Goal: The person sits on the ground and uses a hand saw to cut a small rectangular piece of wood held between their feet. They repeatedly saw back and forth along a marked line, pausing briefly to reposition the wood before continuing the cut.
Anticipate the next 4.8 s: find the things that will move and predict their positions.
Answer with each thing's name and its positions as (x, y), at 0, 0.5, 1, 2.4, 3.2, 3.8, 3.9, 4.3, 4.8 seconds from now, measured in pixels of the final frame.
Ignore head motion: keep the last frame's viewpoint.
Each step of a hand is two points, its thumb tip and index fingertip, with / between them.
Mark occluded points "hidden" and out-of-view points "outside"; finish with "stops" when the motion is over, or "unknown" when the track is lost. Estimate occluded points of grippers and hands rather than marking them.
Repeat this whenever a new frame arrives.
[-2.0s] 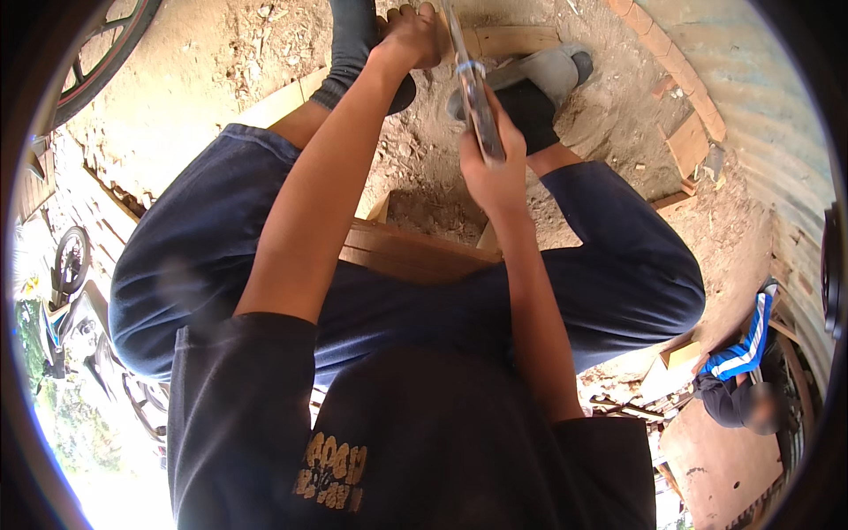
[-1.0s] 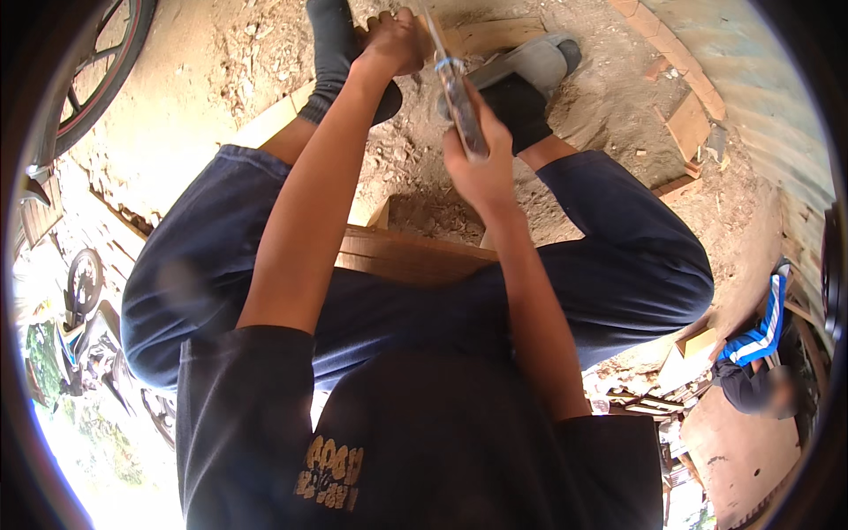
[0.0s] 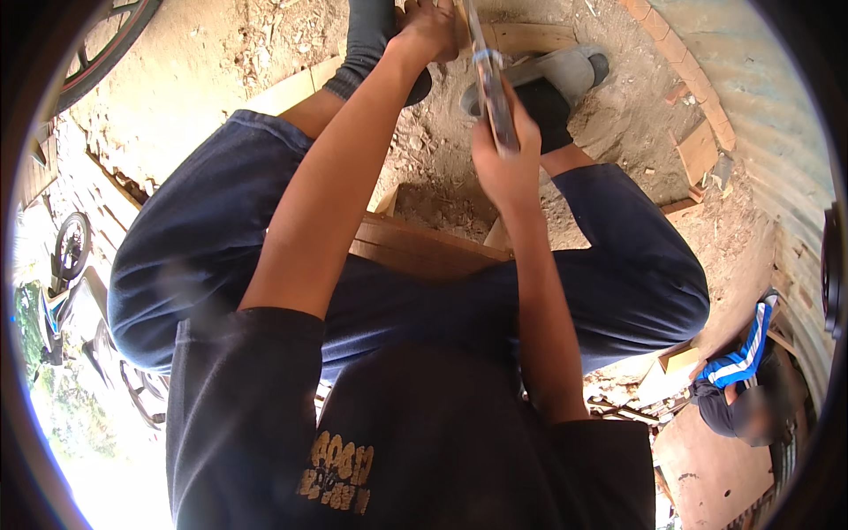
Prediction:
hand saw: (486, 64) (485, 61) (486, 71) (487, 66) (482, 42) (531, 195) (522, 201) (507, 194) (494, 203)
small rectangular wood block: (458, 29) (456, 26) (461, 27) (466, 27) (462, 23) (445, 16) (446, 15) (435, 5) (444, 10)
left hand: (443, 54)/(440, 28) (441, 63)/(437, 38) (443, 52)/(437, 29) (447, 52)/(437, 26) (438, 51)/(433, 22) (432, 45)/(427, 0) (431, 45)/(425, 2) (431, 40)/(420, 3) (437, 41)/(422, 4)
right hand: (485, 131)/(495, 81) (485, 128)/(492, 79) (484, 132)/(494, 85) (481, 128)/(490, 79) (475, 102)/(486, 61) (528, 278)/(557, 233) (518, 282)/(549, 237) (505, 279)/(535, 232) (485, 296)/(515, 246)

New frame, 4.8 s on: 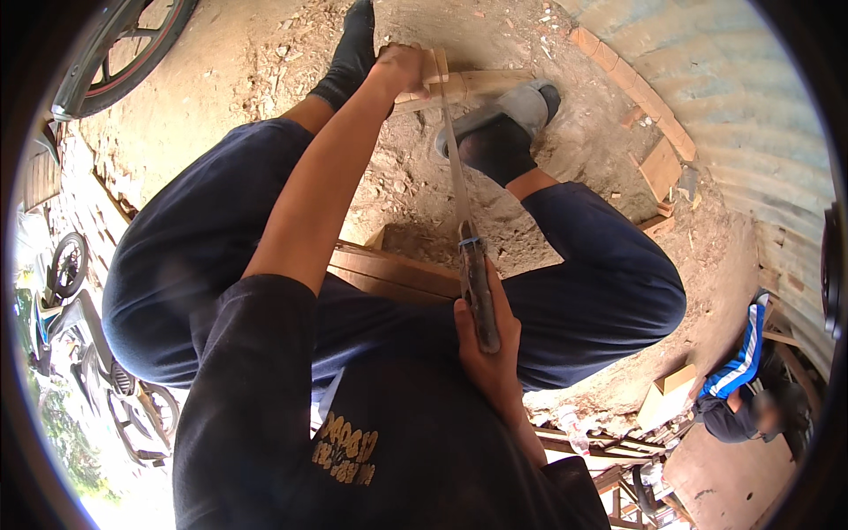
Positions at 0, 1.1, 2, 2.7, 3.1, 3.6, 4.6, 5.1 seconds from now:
hand saw: (466, 223) (469, 215) (475, 200) (465, 174) (455, 173) (440, 173) (433, 164) (432, 162)
small rectangular wood block: (427, 66) (425, 73) (412, 83) (406, 83) (413, 84) (413, 86) (401, 85) (401, 85)
grey slide sandal: hidden hidden hidden (272, 191) hidden hidden (237, 205) (303, 202)
left hand: (420, 95)/(408, 61) (424, 99)/(412, 55) (433, 112)/(414, 61) (432, 109)/(408, 63) (419, 113)/(411, 62) (411, 113)/(410, 63) (284, 173)/(289, 161) (290, 154)/(302, 141)
right hand: (463, 304)/(488, 260) (466, 289)/(490, 247) (481, 271)/(501, 230) (469, 243)/(491, 203) (446, 237)/(471, 195) (422, 248)/(453, 205) (412, 239)/(449, 194) (415, 240)/(447, 194)

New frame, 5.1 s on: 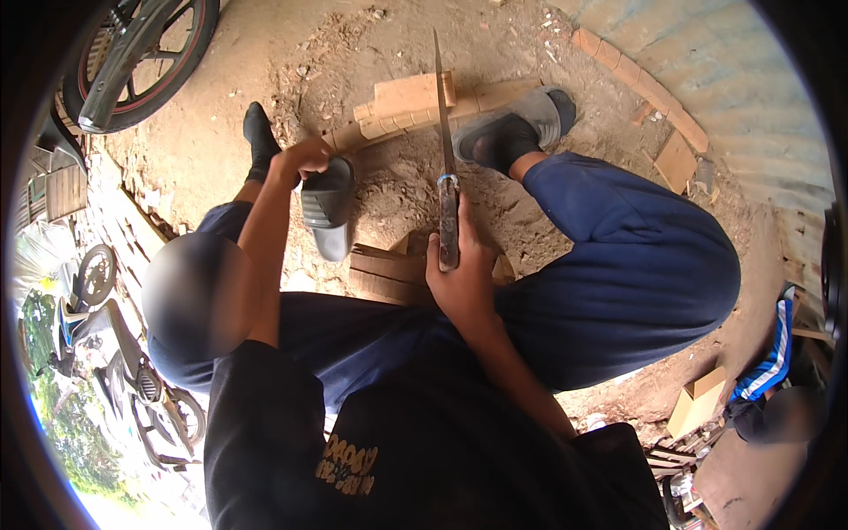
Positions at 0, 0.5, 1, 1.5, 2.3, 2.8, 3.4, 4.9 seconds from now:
hand saw: (447, 166) (453, 168) (456, 171) (466, 181) (466, 175) (467, 170) (468, 162) (459, 114)
grey slide sandal: (327, 205) (346, 175) (323, 156) stops
left hand: (316, 167)/(327, 156) (309, 147)/(312, 141) (357, 115)/(343, 84) (414, 126)/(406, 84) (425, 116)/(413, 80) (429, 115)/(419, 77) (434, 114)/(419, 77) (435, 122)/(420, 84)
right hand: (435, 240)/(463, 195) (447, 239)/(473, 192) (453, 242)/(481, 194) (457, 247)/(481, 204) (457, 239)/(483, 200) (464, 234)/(487, 195) (471, 234)/(488, 195) (464, 184)/(472, 146)

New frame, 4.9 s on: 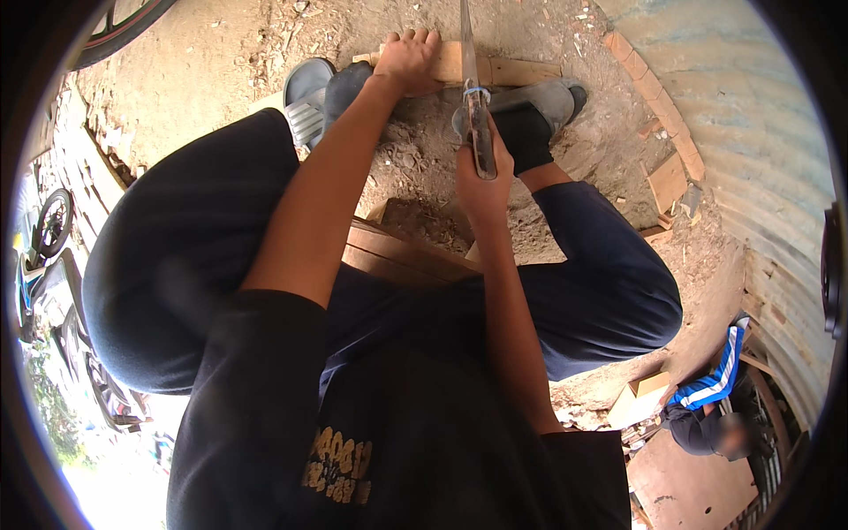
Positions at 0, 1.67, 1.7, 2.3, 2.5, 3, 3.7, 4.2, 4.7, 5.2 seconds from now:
hand saw: (473, 87) (459, 135) (461, 125) (468, 99) (468, 99) (471, 101) (474, 90) (467, 130) (468, 94) (467, 107)
right hand: (463, 164)/(478, 124) (451, 182)/(476, 139) (452, 180)/(476, 137) (455, 161)/(478, 119) (457, 159)/(479, 117) (460, 166)/(480, 126) (467, 147)/(478, 115) (463, 167)/(474, 133) (457, 160)/(476, 119) (457, 168)/(476, 127)

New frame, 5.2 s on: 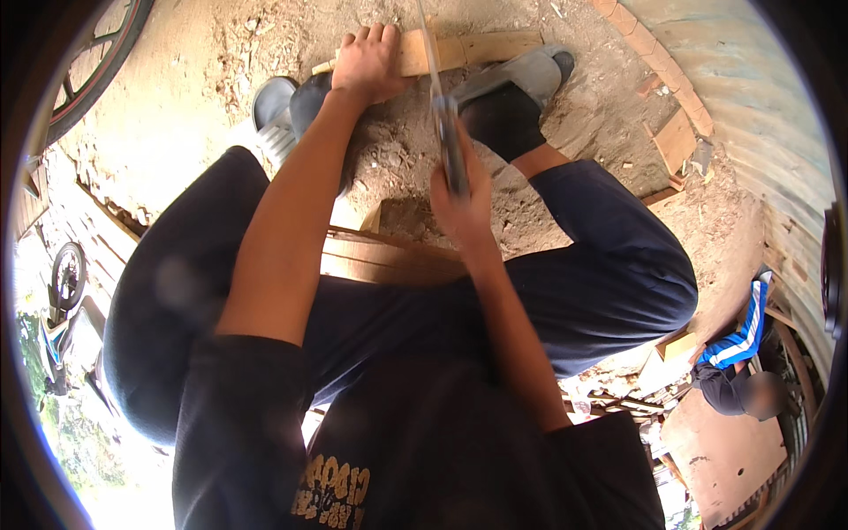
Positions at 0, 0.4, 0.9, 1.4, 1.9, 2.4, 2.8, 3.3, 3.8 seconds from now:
hand saw: (441, 99) (443, 118) (447, 106) (440, 67) (471, 215) (473, 257) (476, 236) (476, 239) (460, 239)
left hand: (410, 78)/(392, 37) (408, 75)/(390, 39) (408, 78)/(396, 34) (411, 74)/(395, 33) (418, 68)/(392, 26) (418, 60)/(396, 25) (414, 63)/(394, 30) (408, 72)/(396, 29) (394, 80)/(376, 40)
right hand: (442, 166)/(455, 119) (443, 175)/(460, 129) (445, 170)/(459, 124) (443, 131)/(454, 89) (470, 291)/(492, 241) (477, 334)/(503, 284) (479, 324)/(499, 274) (475, 319)/(504, 268) (460, 317)/(497, 265)

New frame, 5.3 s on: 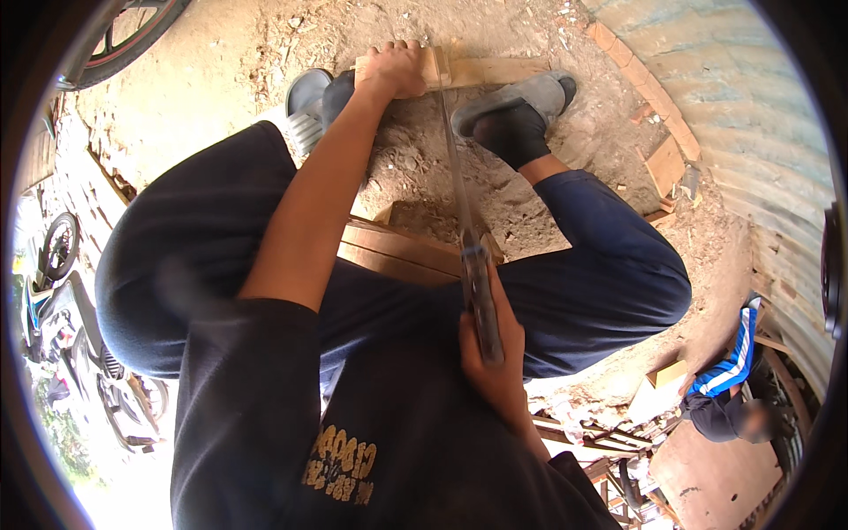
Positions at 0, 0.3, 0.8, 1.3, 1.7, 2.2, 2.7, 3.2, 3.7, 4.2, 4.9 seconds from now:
hand saw: (469, 236) (466, 211) (469, 236) (470, 189) (464, 177) (457, 158) (455, 91) (457, 111) (450, 66) (454, 80) (451, 83)
left hand: (415, 79)/(409, 45) (416, 79)/(412, 44) (414, 82)/(408, 47) (414, 81)/(408, 49) (416, 80)/(408, 52) (416, 82)/(408, 48) (427, 86)/(415, 52) (423, 89)/(410, 55) (431, 91)/(413, 51) stops
right hand: (472, 320)/(495, 262) (464, 301)/(491, 242) (466, 302)/(491, 246) (471, 273)/(494, 220) (466, 259)/(484, 210) (461, 218)/(475, 171) (457, 163)/(465, 121) (459, 164)/(466, 124) (450, 120)/(459, 85) (453, 142)/(461, 105) (452, 142)/(462, 100)

